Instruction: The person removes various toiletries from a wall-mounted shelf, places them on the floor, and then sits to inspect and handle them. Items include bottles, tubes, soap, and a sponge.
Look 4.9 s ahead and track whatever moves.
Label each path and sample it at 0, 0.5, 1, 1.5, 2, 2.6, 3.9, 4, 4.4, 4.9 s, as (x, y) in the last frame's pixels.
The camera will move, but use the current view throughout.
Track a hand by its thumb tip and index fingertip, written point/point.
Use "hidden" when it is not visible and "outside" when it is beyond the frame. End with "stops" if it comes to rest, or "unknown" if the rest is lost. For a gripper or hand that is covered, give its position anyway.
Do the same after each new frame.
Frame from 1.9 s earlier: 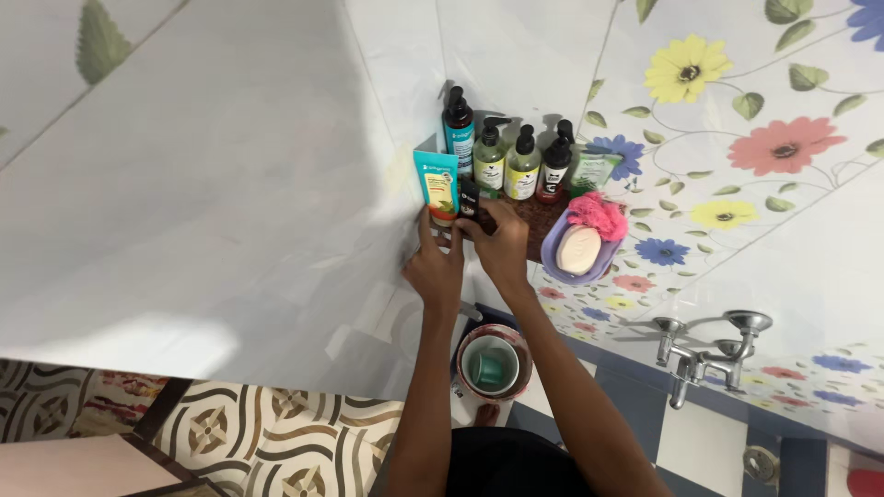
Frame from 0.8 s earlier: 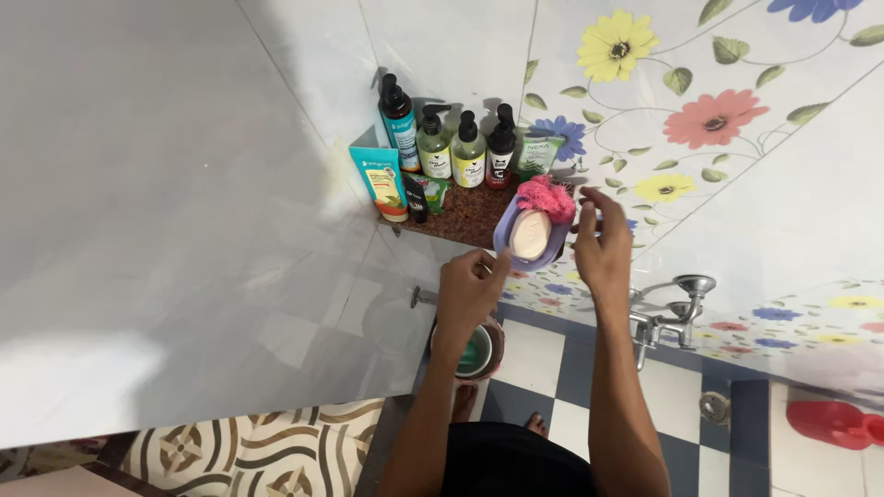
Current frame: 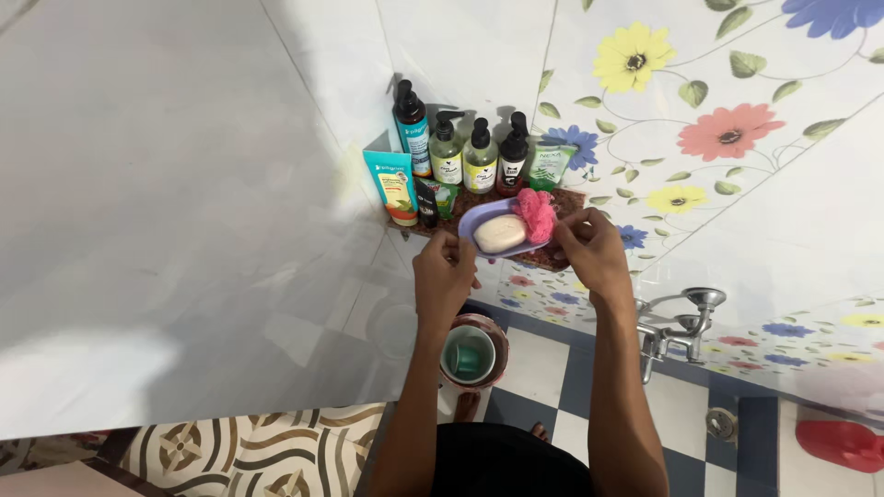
purple soap dish with soap and pink sponge: (507, 228) (500, 226) (492, 227) (488, 224) (486, 220) (434, 266) stops
orange scrub brush with blue soap: hidden hidden hidden hidden hidden hidden outside outside outside (635, 226)
left hand: (472, 239)/(470, 254) (464, 230)/(466, 238) (467, 238)/(463, 244) (473, 241)/(461, 238) (469, 238)/(454, 235) (477, 240)/(468, 254) (484, 85)/(476, 108) (495, 88)/(488, 109) (673, 118)/(670, 47) (605, 242)/(598, 213)
right hand: (557, 225)/(560, 227) (544, 240)/(544, 218) (536, 243)/(541, 216) (531, 237)/(535, 213) (529, 234)/(532, 215) (544, 237)/(549, 217) outside outside outside (621, 259)/(657, 253)

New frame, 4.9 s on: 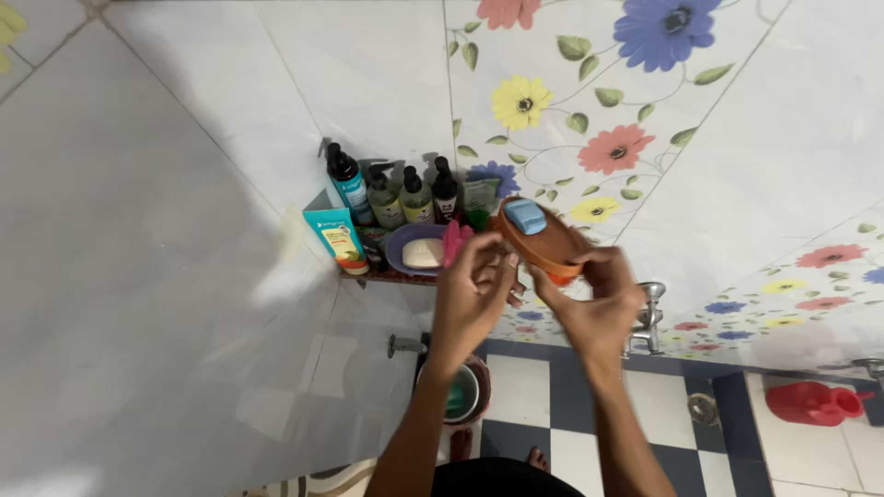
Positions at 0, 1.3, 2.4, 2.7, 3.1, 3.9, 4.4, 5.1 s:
orange scrub brush with blue soap: (541, 237) outside stops
left hand: (515, 262)/(505, 236) (599, 325)/(592, 316) outside outside outside outside outside outside
right hand: (540, 272)/(570, 257) (543, 341)/(570, 297) outside outside outside outside outside outside

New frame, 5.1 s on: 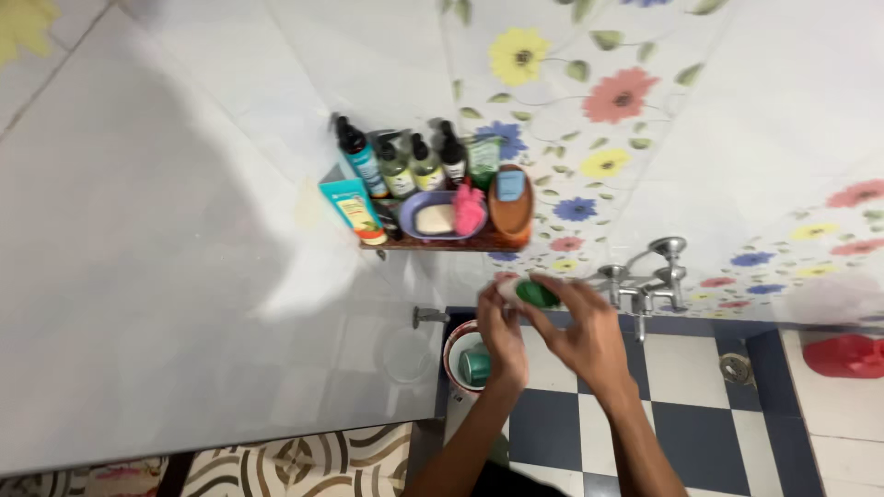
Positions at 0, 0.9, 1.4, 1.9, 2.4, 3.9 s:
white bottle with green cap: (528, 291) (471, 229) (437, 250) (469, 231) (526, 235) (468, 276)
left hand: (493, 298)/(502, 284) (433, 262)/(434, 247) (430, 262)/(437, 239) (416, 258)/(453, 253) (477, 263)/(507, 264) (469, 282)/(468, 276)
right hand: (525, 309)/(535, 275) (459, 204)/(463, 193) (448, 231)/(443, 205) (452, 232)/(450, 214) (508, 226)/(506, 211) (488, 226)/(488, 213)

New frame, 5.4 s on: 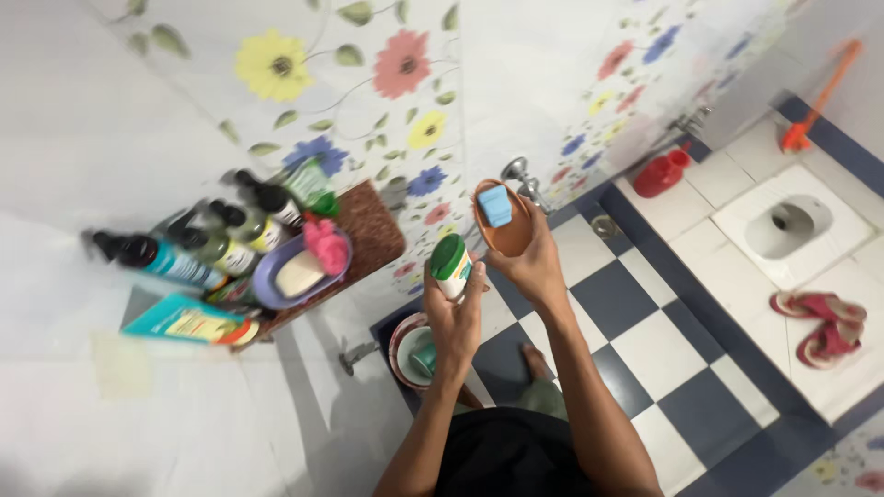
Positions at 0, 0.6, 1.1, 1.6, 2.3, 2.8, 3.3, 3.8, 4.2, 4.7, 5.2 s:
orange scrub brush with blue soap: (503, 218) (628, 219) (801, 248) (845, 259) (709, 317) (605, 344) (549, 357) (542, 359) (560, 362) stops
white bottle with green cap: (452, 266) (543, 261) (641, 249) (697, 234) (642, 275) (559, 317) (526, 338) (528, 342) (540, 350) stops
left hand: (479, 266)/(467, 252) (559, 265)/(549, 253) (646, 250)/(631, 249) (702, 266)/(693, 254) (636, 290)/(631, 286) (561, 328)/(550, 323) (528, 349)/(524, 338) (528, 353)/(529, 341) (517, 354)/(519, 337) (543, 349)/(546, 350) (577, 335)/(583, 334)
right hand: (489, 249)/(521, 194) (570, 262)/(598, 211) (708, 306)/(710, 249) (762, 329)/(772, 276) (674, 347)/(693, 332) (586, 366)/(604, 354) (532, 373)/(552, 367) (527, 373)/(547, 368) (534, 373)/(558, 370) (574, 350)/(582, 349) (611, 314)/(610, 313)

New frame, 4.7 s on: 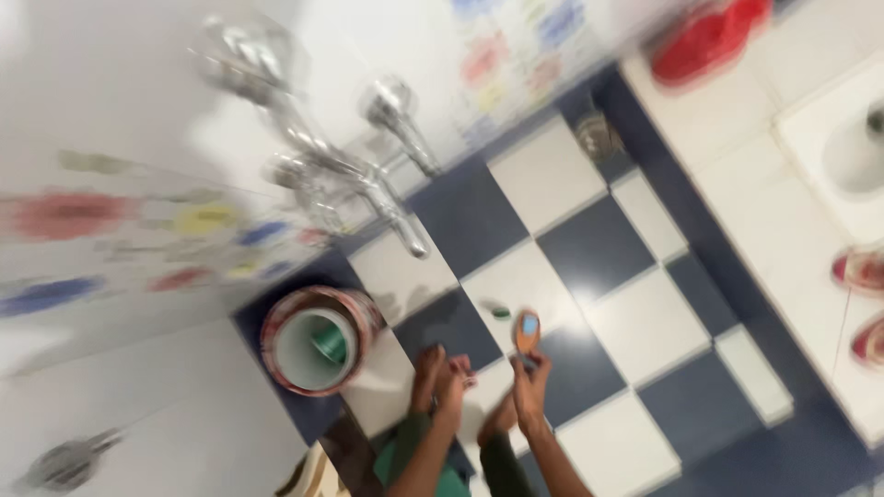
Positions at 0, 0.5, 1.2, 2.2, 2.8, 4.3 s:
left hand: (460, 351)/(469, 350) (431, 418)/(450, 410) outside outside outside outside
right hand: (515, 352)/(534, 345) (537, 354)/(546, 339) outside outside outside outside

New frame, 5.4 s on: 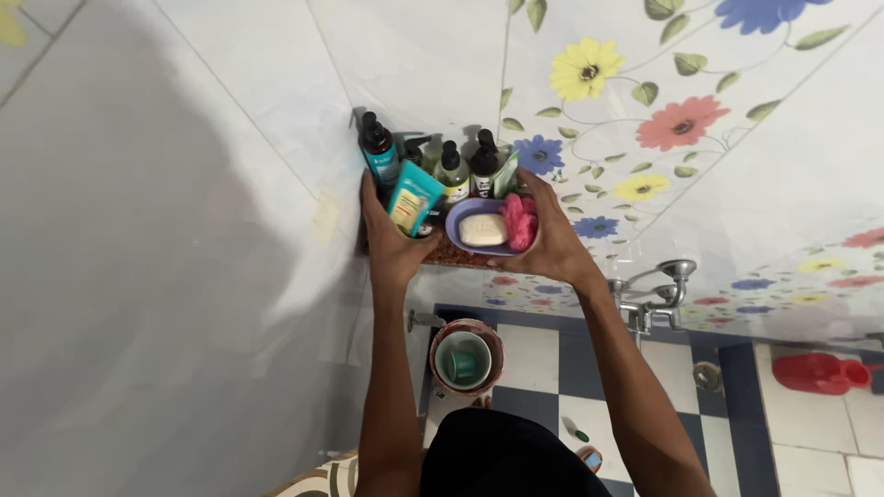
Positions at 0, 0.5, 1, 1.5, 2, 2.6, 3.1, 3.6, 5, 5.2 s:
purple soap dish with soap and pink sponge: (492, 226) (484, 231) (483, 227) (480, 226) (484, 235) (480, 242) (482, 245) (511, 272) (548, 496) (545, 491)
teal tube: (412, 199) (423, 212) (422, 224) (406, 238) (470, 178) (497, 164) (494, 159) (480, 209) (576, 438) (564, 428)
dark pump bottle with white label: (483, 167) (483, 167) (483, 167) (483, 167) (483, 167) hidden hidden (562, 200) (597, 447) (581, 440)
light green tube: (507, 174) (503, 178) (528, 180) (525, 185) (528, 188) (532, 198) (534, 202) (588, 236) outside outside
left hand: (440, 232)/(368, 172) (446, 236)/(378, 171) (435, 236)/(404, 194) (425, 233)/(405, 209) (457, 195)/(442, 157) (469, 183)/(458, 143) (476, 175)/(456, 147) (471, 196)/(462, 187) (555, 439)/(555, 430) (542, 428)/(544, 421)
right hand: (496, 267)/(522, 170) (488, 269)/(520, 168) (494, 266)/(495, 213) (495, 263)/(494, 224) (494, 276)/(483, 223) (489, 278)/(481, 232) (487, 281)/(482, 234) (517, 318)/(514, 267) outside (532, 490)/(545, 495)

